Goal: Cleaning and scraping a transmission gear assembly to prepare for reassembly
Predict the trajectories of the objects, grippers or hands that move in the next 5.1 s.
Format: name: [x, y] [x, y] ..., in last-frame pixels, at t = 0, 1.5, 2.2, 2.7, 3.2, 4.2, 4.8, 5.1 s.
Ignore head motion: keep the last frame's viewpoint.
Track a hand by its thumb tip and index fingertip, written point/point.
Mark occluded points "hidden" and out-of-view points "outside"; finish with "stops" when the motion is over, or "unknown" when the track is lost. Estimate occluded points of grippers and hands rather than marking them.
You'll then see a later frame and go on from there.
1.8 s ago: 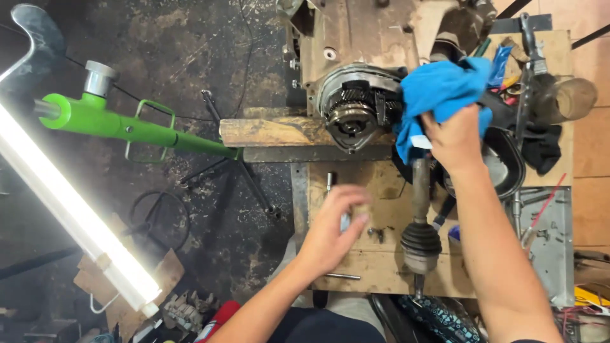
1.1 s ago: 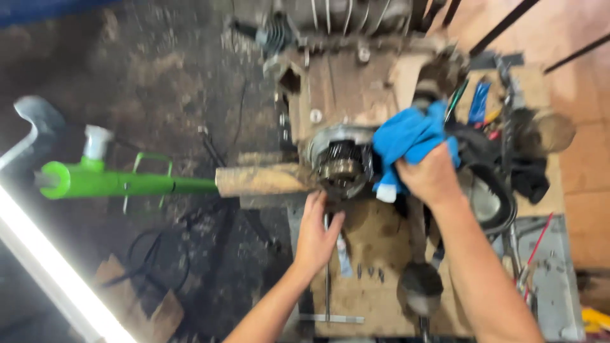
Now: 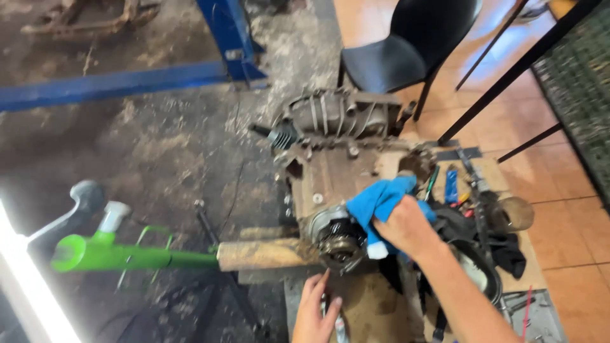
blue cloth rag: [381, 205] [381, 195] [375, 188] [371, 183] [374, 185] [417, 207] [411, 209] [412, 218]
right hand: [373, 202]/[380, 209] [363, 213]/[366, 214] [353, 218]/[356, 214] [342, 212]/[346, 211] [355, 211]/[358, 210] [409, 226]/[417, 215] [389, 237]/[388, 229] [392, 234]/[391, 228]

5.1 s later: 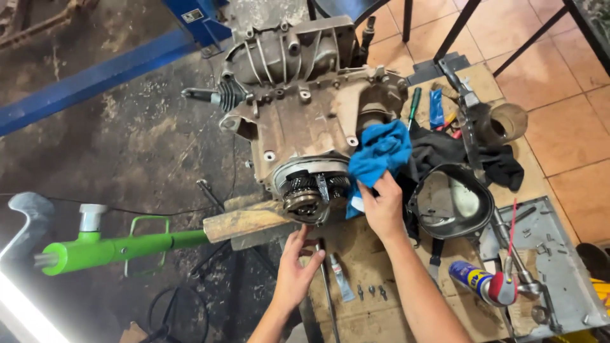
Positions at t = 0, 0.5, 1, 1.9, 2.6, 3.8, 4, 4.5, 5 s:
blue cloth rag: [379, 155] [380, 152] [379, 151] [377, 151] [376, 159] [379, 177] [379, 179] [388, 186] outside
left hand: [322, 248]/[308, 218] [321, 250]/[307, 222] [320, 248]/[307, 223] [321, 249]/[308, 221] [321, 250]/[308, 221] [323, 253]/[306, 221] [323, 255]/[306, 221] [326, 261]/[311, 236] outside/[291, 319]
right hand: [361, 176]/[359, 170] [356, 176]/[358, 175] [357, 176]/[354, 171] [355, 172]/[353, 170] [355, 179]/[356, 171] [342, 205]/[343, 209] [332, 209]/[339, 214] [376, 200]/[382, 199] outside

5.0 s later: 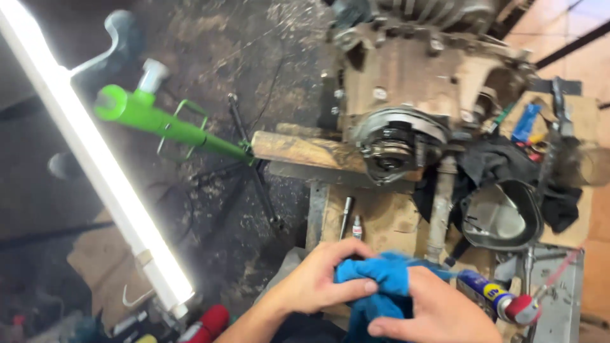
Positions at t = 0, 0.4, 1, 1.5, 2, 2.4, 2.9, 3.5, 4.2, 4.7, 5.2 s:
blue cloth rag: [379, 291] [304, 215] [327, 147] [328, 141] [324, 144] [328, 143] [326, 148] [331, 161] [376, 268] [408, 247] [446, 254]
left hand: [373, 290]/[378, 257] [297, 207]/[301, 211] [365, 153]/[376, 134] [372, 147]/[383, 126] [370, 151]/[376, 133] [366, 152]/[374, 137] [369, 152]/[373, 137] [346, 180]/[350, 173] [369, 253]/[384, 243] [423, 272]/[435, 258] [422, 240]/[438, 231]
right hand: [370, 327]/[357, 288] [377, 238]/[374, 217] [359, 259]/[354, 250] [352, 266]/[346, 258] [352, 264]/[346, 257] [352, 268]/[347, 259] [355, 272]/[349, 263] [373, 273]/[368, 261] [428, 268]/[422, 266] [501, 283]/[477, 282] [517, 285]/[477, 248]

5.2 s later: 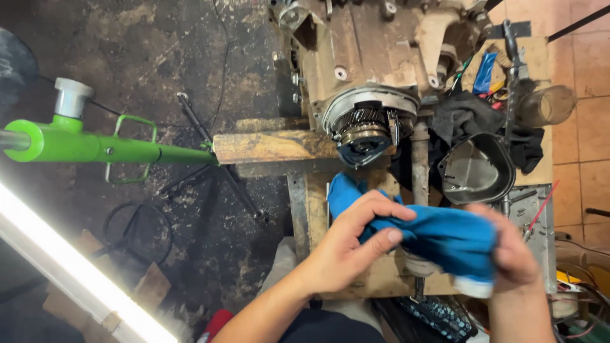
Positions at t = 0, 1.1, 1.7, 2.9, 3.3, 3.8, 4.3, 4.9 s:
blue cloth rag: [424, 233] [403, 224] [410, 227] [408, 147] [410, 148] [404, 150] stops
left hand: [399, 232]/[412, 217] [415, 235]/[423, 230] [425, 226]/[417, 213] [367, 247]/[377, 241] [363, 248]/[373, 242] [362, 250]/[372, 245] stops
right hand: [494, 244]/[450, 214] [454, 237]/[441, 221] [444, 263]/[439, 247] [420, 109]/[415, 99] [427, 106]/[417, 103] [422, 106]/[410, 103] [427, 108]/[414, 104] [419, 105]/[407, 103]

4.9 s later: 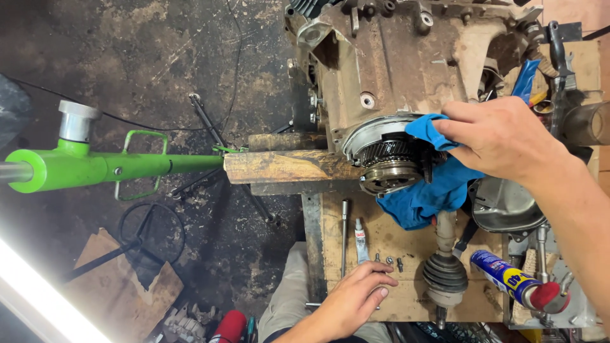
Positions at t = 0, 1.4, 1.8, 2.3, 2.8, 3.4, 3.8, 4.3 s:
left hand: [384, 289]/[395, 284] [414, 196]/[380, 137] stops
right hand: [456, 132]/[442, 130] [447, 127]/[447, 128] [446, 129]/[448, 127] [444, 133]/[444, 122] [444, 129]/[457, 128] [441, 128]/[458, 130] [440, 126]/[452, 129] [437, 130]/[452, 129]

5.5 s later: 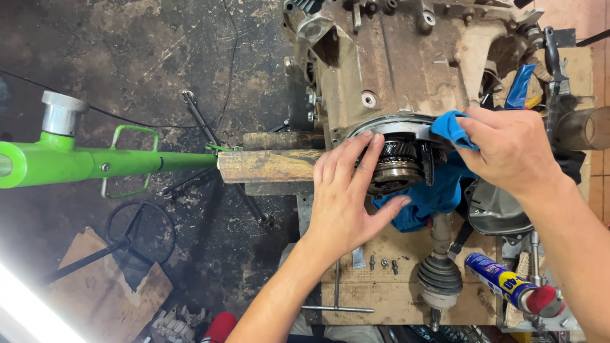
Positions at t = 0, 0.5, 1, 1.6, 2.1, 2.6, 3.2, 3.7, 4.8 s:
blue cloth rag: [438, 186] [434, 187] [433, 186] [399, 219] [406, 210] stops
scraper with dark handle: [461, 236] [461, 236] [461, 236] [461, 236] hidden hidden [530, 260] [511, 135] [498, 136]
left hand: [407, 197]/[379, 138] [405, 198]/[377, 139] [417, 207]/[391, 144] [386, 281]/[390, 275] [398, 287]/[406, 270] [397, 255]/[402, 244] [382, 164]/[381, 139] [371, 140]/[371, 114] [370, 139]/[372, 114]
right hand: [454, 127]/[466, 134] [459, 130]/[468, 133] [483, 158]/[492, 144] [412, 340]/[429, 299] [447, 228]/[448, 224] [448, 236]/[466, 239] [505, 242]/[509, 236] [540, 133]/[542, 126] [525, 135]/[530, 127]

